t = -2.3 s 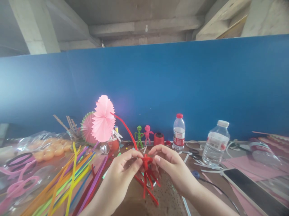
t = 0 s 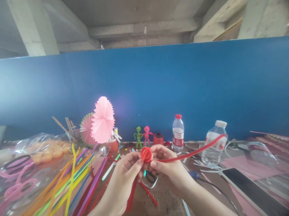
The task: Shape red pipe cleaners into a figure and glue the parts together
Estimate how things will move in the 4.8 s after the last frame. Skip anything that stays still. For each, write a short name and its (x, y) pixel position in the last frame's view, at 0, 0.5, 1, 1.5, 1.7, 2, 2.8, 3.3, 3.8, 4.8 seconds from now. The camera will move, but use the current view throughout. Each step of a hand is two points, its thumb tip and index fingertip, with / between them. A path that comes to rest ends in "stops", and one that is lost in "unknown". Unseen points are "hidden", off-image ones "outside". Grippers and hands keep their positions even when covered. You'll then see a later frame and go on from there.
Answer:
red pipe cleaner figure: (146, 157) (152, 166) (150, 163) (146, 160) (145, 159) (145, 159) (144, 156) (150, 166) (149, 167) (145, 157)
left hand: (144, 159)/(147, 158) (147, 166)/(150, 170) (143, 166)/(150, 167) (139, 162)/(144, 162) (139, 160)/(141, 162) (138, 159)/(140, 158) (140, 156)/(139, 160) (148, 165)/(146, 169) (141, 171)/(146, 174) (140, 161)/(141, 160)
right hand: (150, 163)/(152, 152) (154, 153)/(154, 150) (153, 154)/(152, 156) (151, 174)/(144, 175) (150, 182)/(141, 177) (150, 184)/(140, 176) (145, 162)/(143, 165) (152, 160)/(148, 162) (155, 158)/(155, 165) (151, 168)/(149, 167)

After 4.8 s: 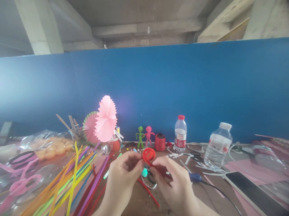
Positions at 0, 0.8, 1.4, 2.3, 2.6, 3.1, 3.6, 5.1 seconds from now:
red pipe cleaner figure: (148, 157) (146, 157) (144, 155) (148, 160) (153, 167) (151, 163) (150, 162) (148, 158)
left hand: (143, 161)/(144, 160) (147, 157)/(145, 162) (142, 156)/(142, 157) (146, 160)/(142, 163) (150, 171)/(149, 171) (150, 169)/(152, 166) (146, 166)/(149, 164) (148, 156)/(148, 159)
right hand: (154, 169)/(153, 167) (153, 161)/(153, 158) (161, 154)/(158, 155) (160, 153)/(158, 156) (163, 152)/(160, 156) (161, 163)/(157, 170) (156, 173)/(152, 176) (157, 172)/(147, 167)

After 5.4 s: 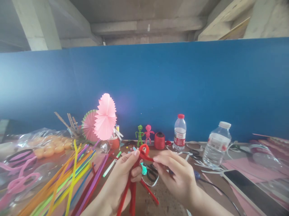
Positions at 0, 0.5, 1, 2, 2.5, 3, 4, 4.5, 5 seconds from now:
red pipe cleaner figure: (143, 154) (154, 172) (152, 164) (149, 158) (149, 158) (147, 157) (145, 155) (143, 156) (152, 167)
left hand: (142, 149)/(144, 159) (152, 168)/(156, 172) (147, 166)/(152, 166) (150, 161)/(149, 156) (148, 155)/(150, 156) (143, 154)/(143, 158) (145, 153)/(144, 157) (141, 152)/(142, 155) (153, 172)/(153, 163)
right hand: (158, 163)/(154, 163) (157, 162)/(155, 161) (159, 160)/(157, 168) (156, 169)/(150, 166) (159, 171)/(151, 165) (159, 164)/(155, 164) (153, 160)/(150, 164) (155, 160)/(157, 160) (158, 157)/(156, 155)

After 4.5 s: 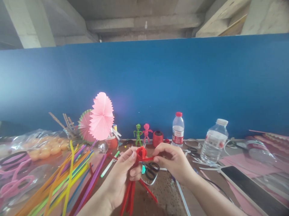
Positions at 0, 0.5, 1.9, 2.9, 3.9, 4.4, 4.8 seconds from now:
red pipe cleaner figure: (140, 156) (149, 167) (146, 161) (145, 161) (145, 164) (143, 158) (146, 158)
left hand: (138, 152)/(139, 155) (150, 171)/(150, 162) (145, 166)/(146, 157) (147, 160)/(145, 156) (144, 169)/(146, 168) (145, 158)/(141, 153) (145, 157)/(144, 159)
right hand: (152, 159)/(154, 159) (155, 156)/(154, 154) (152, 165)/(154, 156) (152, 167)/(154, 155) (152, 164)/(151, 162) (151, 160)/(149, 154) (151, 157)/(150, 158)

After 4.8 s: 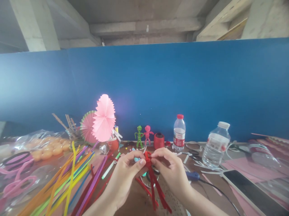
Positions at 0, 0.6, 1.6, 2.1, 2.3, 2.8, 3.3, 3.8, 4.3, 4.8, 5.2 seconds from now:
red pipe cleaner figure: (148, 160) (145, 155) (147, 154) (146, 156) (146, 157) (145, 158) (145, 159) (145, 159) (147, 158) (146, 159) (149, 160)
left hand: (147, 159)/(146, 161) (140, 155)/(144, 154) (142, 160)/(144, 162) (142, 160)/(143, 161) (142, 160)/(143, 162) (143, 158)/(142, 163) (144, 161)/(139, 165) (147, 162)/(145, 161) (148, 162)/(148, 160) (140, 163)/(146, 169) (141, 166)/(149, 168)
right hand: (153, 159)/(151, 160) (146, 157)/(147, 169) (150, 157)/(154, 168) (150, 161)/(155, 172) (150, 162)/(157, 172) (150, 163)/(155, 174) (150, 164)/(153, 172) (151, 165)/(153, 173) (152, 164)/(151, 168) (150, 167)/(149, 151) (151, 167)/(149, 160)

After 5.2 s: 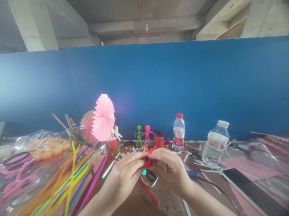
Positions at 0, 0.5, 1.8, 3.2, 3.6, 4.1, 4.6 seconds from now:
red pipe cleaner figure: (148, 159) (148, 162) (149, 166) (149, 163) (146, 159) stops
left hand: (140, 164)/(148, 167) (141, 165)/(148, 168) (149, 168)/(148, 172) (147, 169)/(149, 172) (140, 166)/(148, 168) (143, 168)/(150, 171) (140, 167)/(152, 166)
right hand: (150, 166)/(148, 159) (150, 167)/(150, 157) (146, 175)/(142, 159) (157, 153)/(154, 154) (150, 164)/(148, 167) (148, 165)/(152, 169) (150, 162)/(153, 171)

